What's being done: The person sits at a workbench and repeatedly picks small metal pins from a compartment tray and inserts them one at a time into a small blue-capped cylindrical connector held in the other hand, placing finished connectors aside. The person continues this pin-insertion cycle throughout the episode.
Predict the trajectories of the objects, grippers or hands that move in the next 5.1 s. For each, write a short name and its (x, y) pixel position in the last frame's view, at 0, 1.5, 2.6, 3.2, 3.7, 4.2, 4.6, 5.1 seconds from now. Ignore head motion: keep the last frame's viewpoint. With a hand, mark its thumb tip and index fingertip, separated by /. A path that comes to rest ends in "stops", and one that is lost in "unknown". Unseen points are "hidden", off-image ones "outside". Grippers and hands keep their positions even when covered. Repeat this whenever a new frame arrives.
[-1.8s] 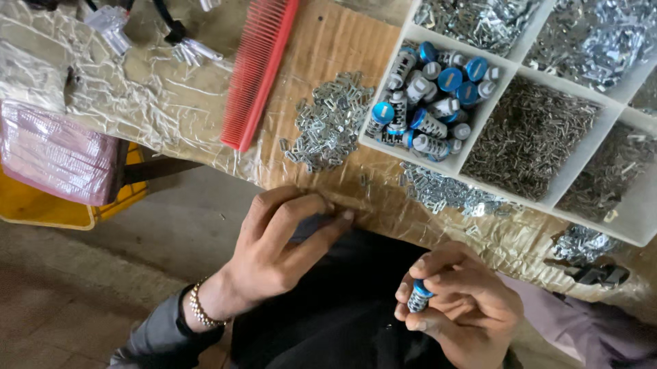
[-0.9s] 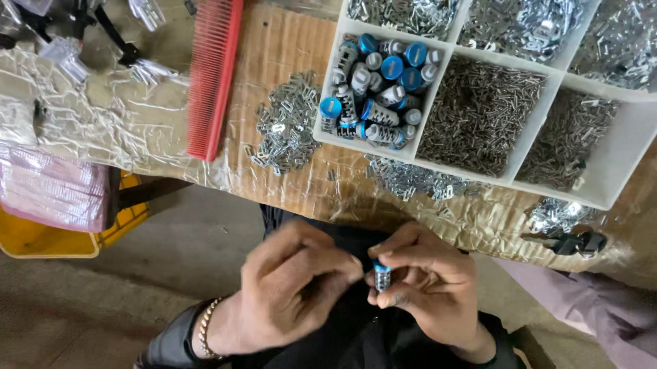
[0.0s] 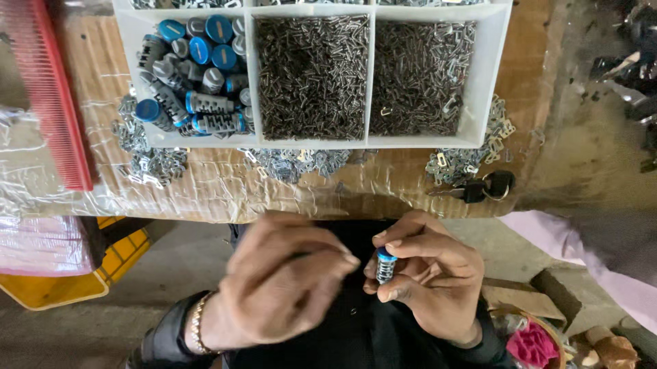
blue-capped lock cylinder: (385, 265) (418, 268) (420, 268) (349, 253) (323, 247) (312, 258) (331, 256) (323, 250)
left hand: (332, 253)/(330, 249) (356, 233)/(353, 230) (354, 254)/(360, 237) (319, 276)/(312, 261) (282, 267)/(266, 257) (272, 295)/(271, 276) (247, 223)/(222, 196) (219, 223)/(209, 219)
right hand: (385, 285)/(396, 245) (416, 287)/(431, 251) (423, 285)/(432, 249) (351, 269)/(352, 232) (324, 266)/(326, 227) (324, 280)/(318, 243) (337, 281)/(328, 237) (326, 272)/(324, 228)

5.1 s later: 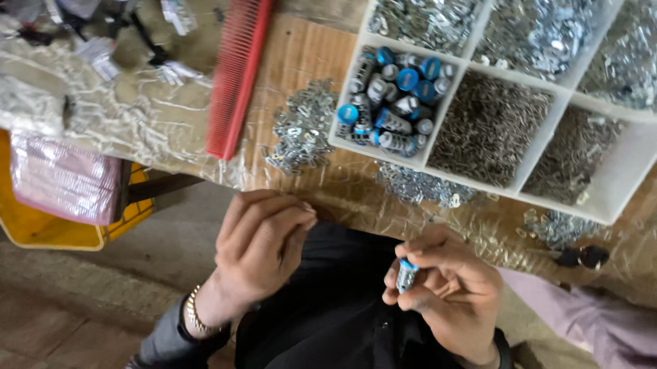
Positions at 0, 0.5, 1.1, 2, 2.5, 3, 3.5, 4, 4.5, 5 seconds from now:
blue-capped lock cylinder: (407, 275) (401, 282) (559, 311) (413, 313) hidden hidden hidden hidden hidden hidden
blue-capped lock cylinder: hidden hidden hidden hidden hidden (550, 133) (537, 140) (540, 138) (529, 156) (529, 152)
pair of black-headed keys on a ring: (581, 256) (581, 256) (582, 281) (401, 332) hidden hidden hidden hidden hidden hidden
left hand: (313, 222)/(317, 217) (385, 306)/(405, 293) (535, 285)/(564, 270) (415, 323)/(453, 333) (348, 121)/(353, 106) (535, 187)/(550, 155) (485, 140)/(477, 121) (507, 152)/(528, 129) (511, 161)/(524, 140) (507, 159)/(508, 147)
right hand: (404, 295)/(413, 255) (402, 302)/(406, 269) (562, 318)/(572, 302) (432, 321)/(436, 289) outside/(427, 349) (588, 120)/(565, 105) (548, 138)/(552, 106) (537, 154)/(569, 116) (534, 164)/(558, 138) (536, 157)/(556, 133)

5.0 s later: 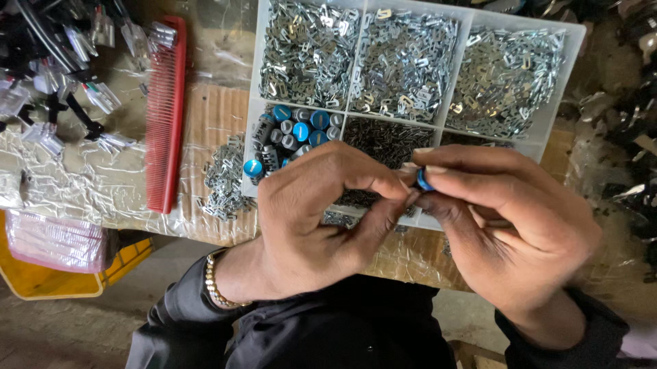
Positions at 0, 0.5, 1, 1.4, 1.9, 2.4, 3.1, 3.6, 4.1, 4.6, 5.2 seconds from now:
blue-capped lock cylinder: (422, 182) (440, 167) (436, 173) (434, 186) (449, 161) (442, 167) (441, 171) (432, 179) (443, 164) (430, 180) (439, 169)
left hand: (400, 192)/(391, 184) (390, 172)/(401, 143) (403, 183)/(399, 168) (403, 198)/(393, 183) (393, 177)/(400, 167) (395, 176)/(400, 153) (389, 175)/(398, 163) (406, 192)/(393, 176) (396, 176)/(397, 162) (403, 192)/(386, 173) (396, 168)/(402, 152)
right hand: (431, 186)/(439, 165) (436, 182)/(458, 142) (439, 184)/(456, 149) (437, 195)/(455, 169) (443, 178)/(465, 142) (441, 179)/(461, 145) (439, 180)/(458, 147) (442, 185)/(452, 161) (441, 178)/(462, 139) (432, 188)/(447, 165) (438, 181)/(454, 148)

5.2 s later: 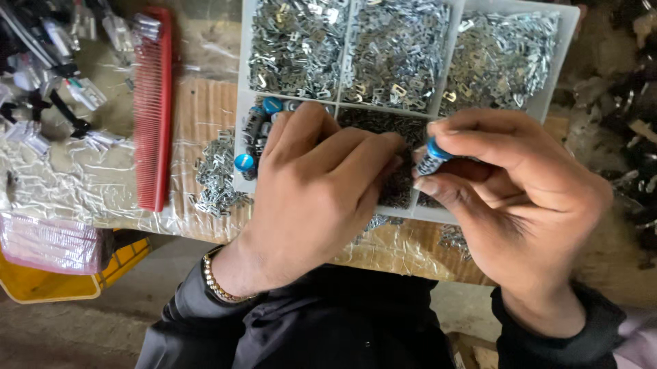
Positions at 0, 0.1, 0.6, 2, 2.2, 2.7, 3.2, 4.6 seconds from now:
blue-capped lock cylinder: (432, 158) (432, 158) (422, 179) (423, 171) (420, 175) (441, 148) (435, 165) (536, 324)
left hand: (390, 158)/(395, 141) (397, 159)/(399, 148) (408, 183)/(393, 170) (394, 182)/(392, 167) (391, 186)/(389, 174) (392, 161)/(398, 143) (396, 166)/(387, 141) (518, 243)/(521, 228)
right hand: (432, 170)/(448, 136) (430, 169)/(447, 135) (419, 183)/(438, 162) (423, 180)/(442, 158) (419, 181)/(438, 163) (434, 169)/(457, 129) (432, 177)/(453, 146) (518, 325)/(547, 299)

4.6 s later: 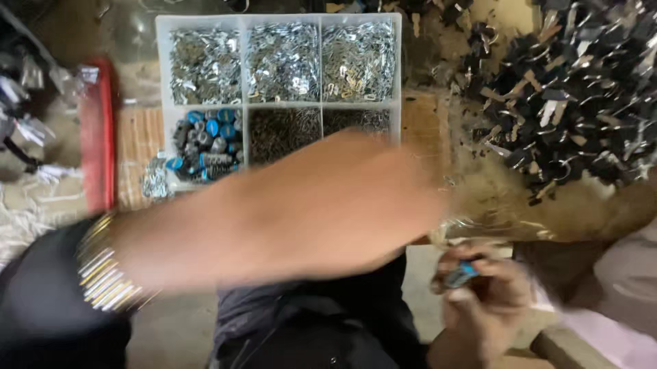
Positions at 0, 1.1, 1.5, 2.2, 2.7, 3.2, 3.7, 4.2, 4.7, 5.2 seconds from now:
blue-capped lock cylinder: (461, 274) (364, 279) (509, 305) (441, 295) (320, 294) (315, 304) (364, 299) (357, 298) (350, 297) (368, 290)
pair of black-headed keys on a ring: hidden (272, 306) (425, 272) (429, 219) stops
left hand: (407, 194)/(410, 184) (244, 332)/(258, 317) (378, 299)/(392, 279) (283, 271)/(290, 262) (222, 261)/(195, 229) (229, 281)/(224, 268) (302, 296)/(312, 285) (312, 331)/(314, 310) (281, 280)/(273, 270) (292, 268)/(290, 258)
right hand: (449, 279)/(463, 249) (365, 297)/(375, 270) (485, 313)/(523, 291) (432, 316)/(458, 277) (321, 313)/(325, 277) (316, 322)/(320, 285) (358, 322)/(371, 286) (331, 335)/(323, 312) (351, 312)/(353, 276) (363, 310)/(375, 270)

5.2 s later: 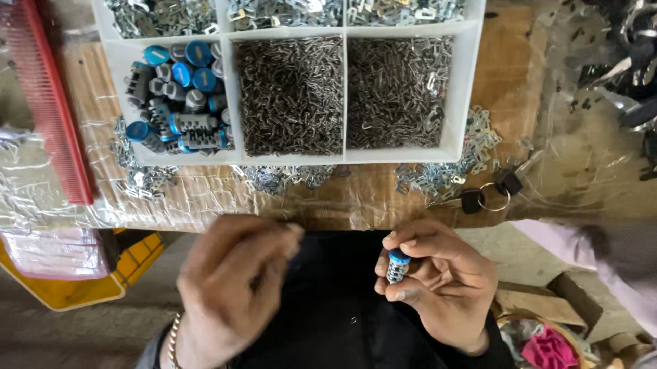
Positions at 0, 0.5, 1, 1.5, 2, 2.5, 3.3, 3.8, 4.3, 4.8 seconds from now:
blue-capped lock cylinder: (397, 265) (368, 264) (434, 284) (373, 264) (348, 270) (386, 267) (349, 263) (385, 270) (388, 285) (366, 269)
left hand: (307, 240)/(304, 231) (351, 294)/(356, 276) (366, 249)/(384, 233) (354, 282)/(350, 269) (322, 287)/(312, 275) (323, 240)/(316, 214) (318, 273)/(313, 266) (338, 236)/(337, 199) (327, 243)/(335, 227) (345, 286)/(336, 280)
right hand: (390, 286)/(407, 244) (374, 285)/(377, 257) (432, 301)/(444, 267) (377, 282)/(381, 249) (349, 295)/(350, 260) (390, 288)/(393, 249) (347, 287)/(353, 248) (387, 289)/(393, 251) (385, 300)/(396, 268) (365, 287)/(372, 249)

